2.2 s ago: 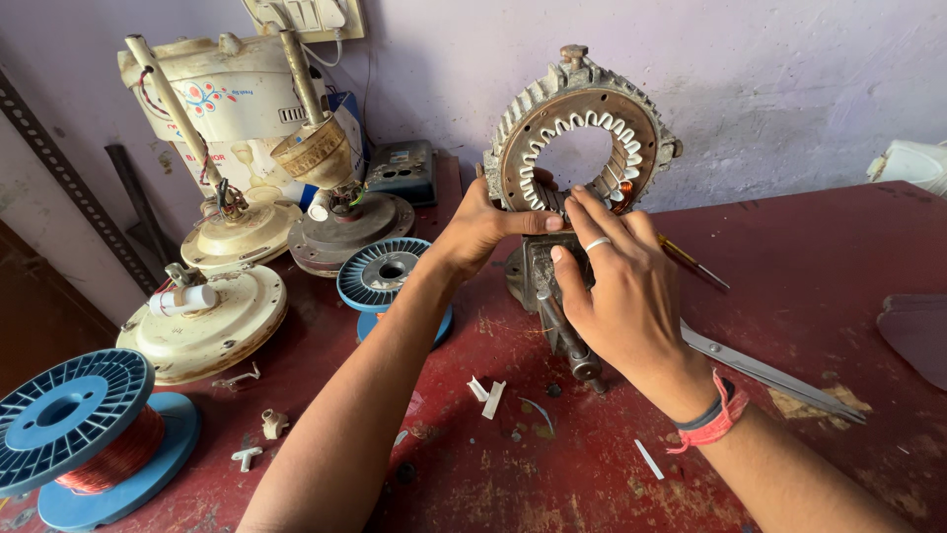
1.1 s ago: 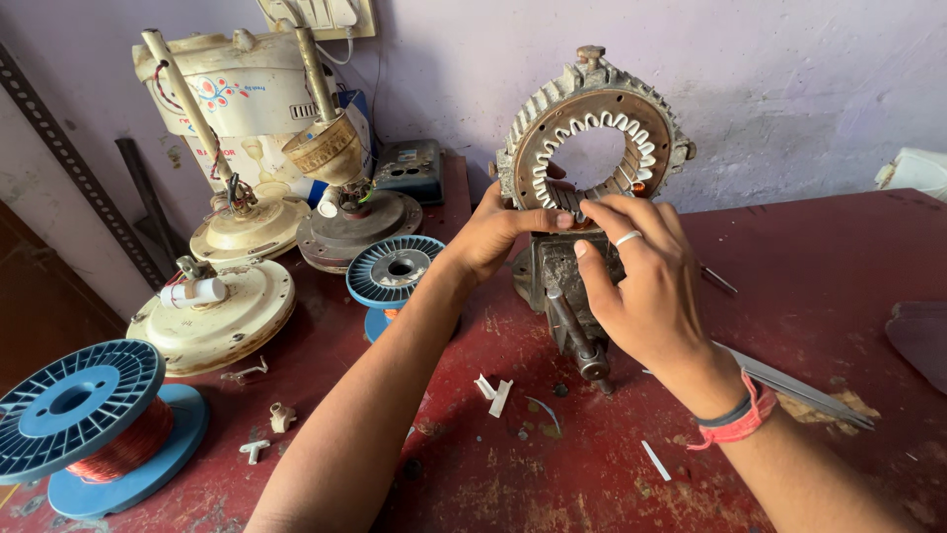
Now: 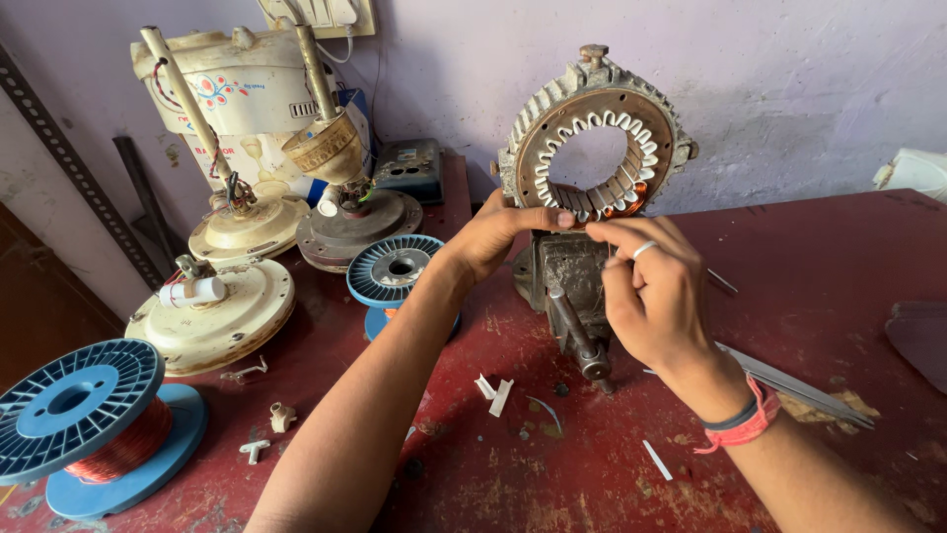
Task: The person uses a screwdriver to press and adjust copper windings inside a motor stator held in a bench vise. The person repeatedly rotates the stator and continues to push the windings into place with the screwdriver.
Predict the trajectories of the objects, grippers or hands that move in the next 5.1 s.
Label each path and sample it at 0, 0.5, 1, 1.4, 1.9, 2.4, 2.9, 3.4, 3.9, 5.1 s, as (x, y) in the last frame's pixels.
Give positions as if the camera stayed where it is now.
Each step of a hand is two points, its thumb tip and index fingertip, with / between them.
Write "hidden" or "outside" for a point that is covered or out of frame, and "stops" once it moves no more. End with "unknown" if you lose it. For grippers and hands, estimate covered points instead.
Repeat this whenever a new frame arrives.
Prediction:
yellow-handled screwdriver: (716, 278) (716, 278) (716, 278) (716, 278) (716, 278) (716, 278) (716, 278) (716, 278) (716, 278) (691, 250)
left hand: (566, 223)/(571, 191) (565, 222)/(570, 195) (564, 221)/(567, 193) (564, 223)/(564, 197) (565, 224)/(566, 201) (568, 226)/(570, 200) (570, 220)/(561, 173) (577, 228)/(567, 188) (577, 227)/(563, 188) (565, 212)/(564, 196)
right hand: (616, 253)/(594, 227) (602, 259)/(606, 257) (611, 259)/(622, 272) (614, 264)/(623, 278) (632, 264)/(623, 252) (593, 240)/(585, 212) (591, 236)/(588, 222) (596, 242)/(594, 225) (600, 252)/(598, 239) (690, 275)/(700, 252)

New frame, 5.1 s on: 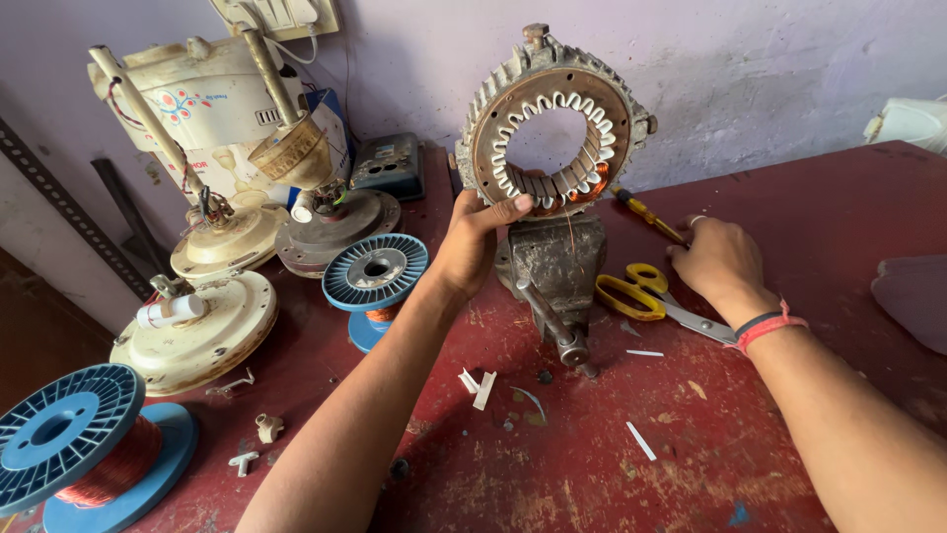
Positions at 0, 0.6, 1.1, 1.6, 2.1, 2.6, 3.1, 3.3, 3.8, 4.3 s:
yellow-handled screwdriver: (663, 227) (718, 142) (783, 110) (659, 70) (625, 103) (626, 116) (629, 113) (630, 116) (638, 116) (677, 132)
left hand: (526, 201)/(529, 182) (539, 211)/(509, 182) (539, 212)/(526, 177) (538, 212)/(521, 182) (538, 215)/(535, 189) (540, 216)/(537, 195) (540, 216)/(540, 197) (540, 215)/(538, 196) (539, 211)/(527, 178) (542, 219)/(536, 182)
right hand: (671, 250)/(680, 225) (715, 204)/(704, 197) (659, 155)/(668, 152) (591, 154)/(586, 139) (582, 181)/(571, 174) (578, 194)/(570, 184) (582, 187)/(572, 178) (576, 191)/(568, 179) (581, 184)/(572, 180) (588, 188)/(585, 182)

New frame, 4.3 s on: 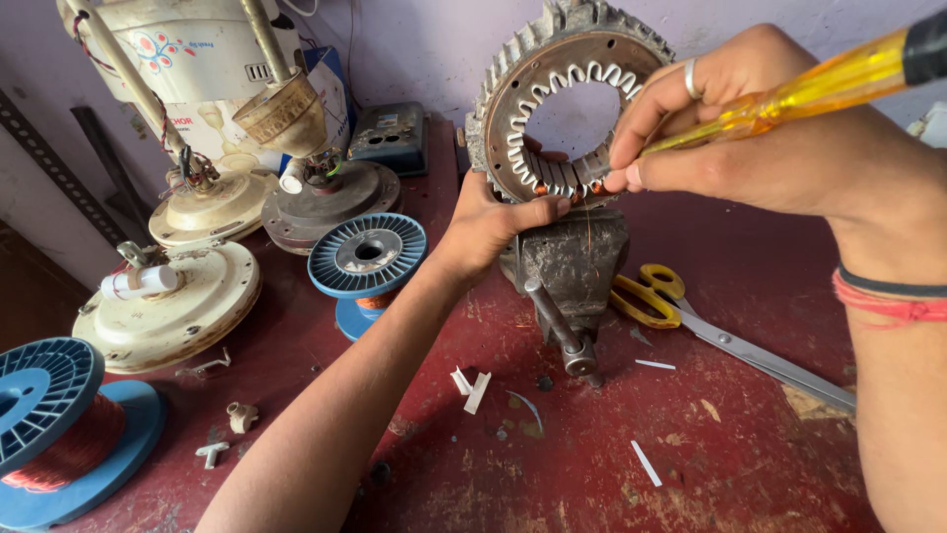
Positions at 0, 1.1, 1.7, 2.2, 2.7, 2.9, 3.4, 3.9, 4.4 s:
yellow-handled screwdriver: (755, 114) (732, 159) (633, 323) (622, 297) (660, 312) (785, 271) (794, 171) (784, 181) (774, 171)
right hand: (627, 177)/(624, 169) (613, 196)/(616, 182) (583, 235)/(589, 233) (570, 215)/(576, 212) (585, 227)/(585, 223) (621, 206)/(630, 187) (640, 178)/(644, 174) (627, 187)/(633, 180) (612, 187)/(622, 182)

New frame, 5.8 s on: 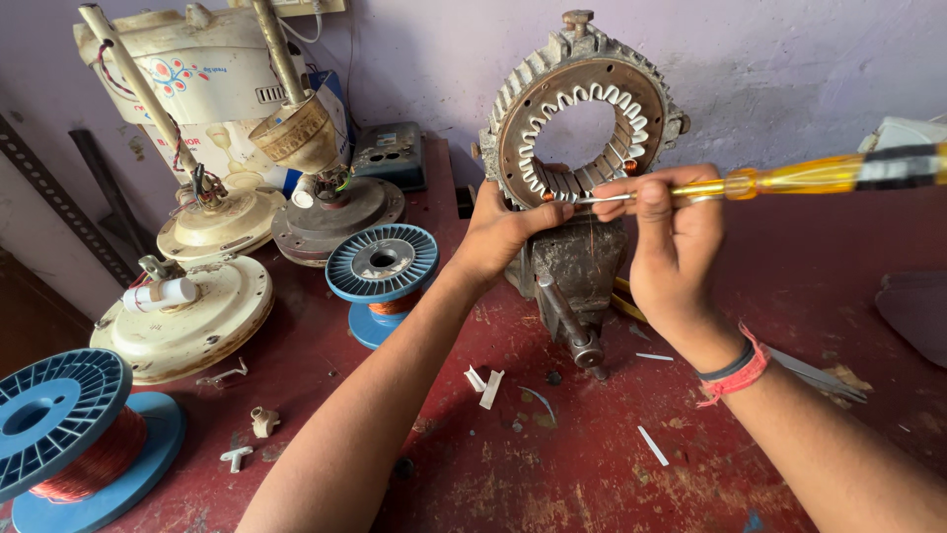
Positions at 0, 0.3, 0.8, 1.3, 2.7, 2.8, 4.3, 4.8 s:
yellow-handled screwdriver: (762, 182) (766, 182) (768, 179) (764, 178) (691, 283) (679, 284) (723, 235) (693, 283)
right hand: (651, 187)/(647, 189) (660, 184)/(659, 186) (657, 182)/(655, 185) (660, 181)/(659, 184) (605, 218)/(611, 212) (601, 217)/(609, 210) (606, 202)/(610, 205) (585, 218)/(598, 215)

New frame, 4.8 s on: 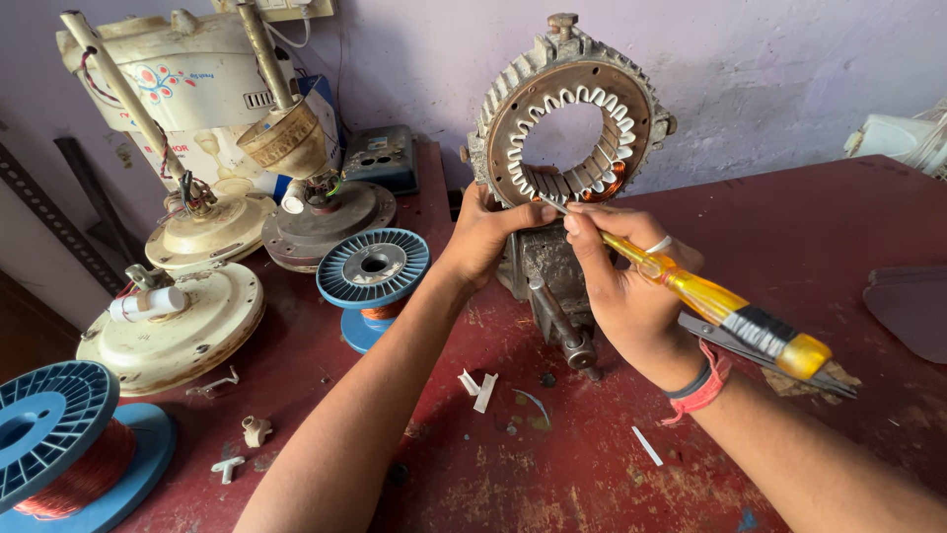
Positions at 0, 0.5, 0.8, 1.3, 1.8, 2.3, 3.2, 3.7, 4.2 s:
yellow-handled screwdriver: (681, 281) (698, 240) (689, 246) (701, 246) (678, 253) (714, 262) (610, 295) (606, 301) (599, 315)
right hand: (574, 218)/(586, 215) (585, 201)/(593, 206) (583, 208)/(592, 209) (589, 208)/(596, 208) (571, 216)/(578, 219) (605, 207)/(616, 205) (546, 215)/(560, 219) (544, 221)/(560, 226) (552, 243)/(551, 231)

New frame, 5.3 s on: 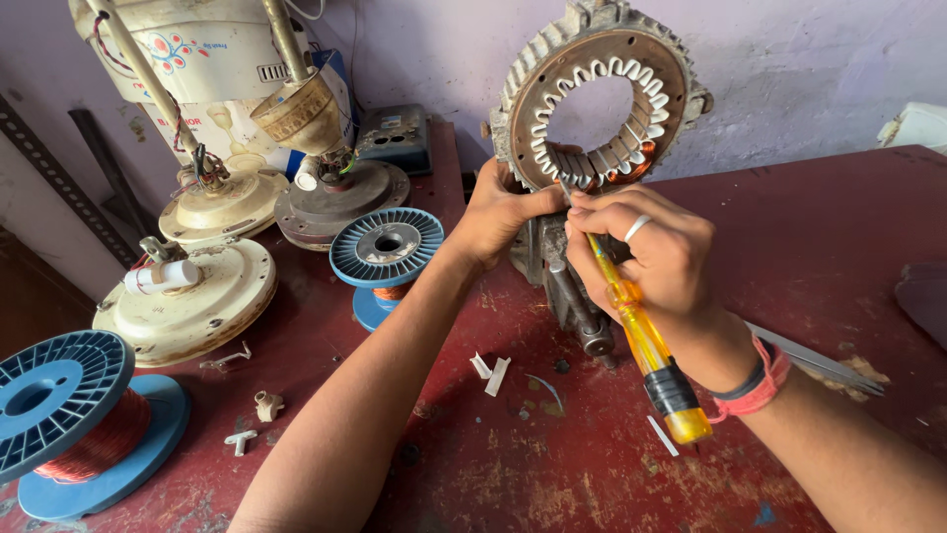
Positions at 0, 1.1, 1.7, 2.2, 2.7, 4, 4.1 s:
yellow-handled screwdriver: (632, 311) (593, 270) (578, 237) (585, 225) (601, 222) (795, 183) (781, 177)
left hand: (563, 197)/(564, 169) (559, 196)/(556, 159) (565, 191)/(565, 157) (568, 198)/(563, 161) (561, 195)/(558, 164) (562, 186)/(535, 157) (565, 189)/(555, 160)
right hand: (574, 231)/(587, 224) (570, 231)/(554, 194) (529, 337)/(582, 342) (569, 265)/(597, 309) (602, 245)/(612, 303) (945, 174)/(923, 182) (904, 137)/(894, 159)

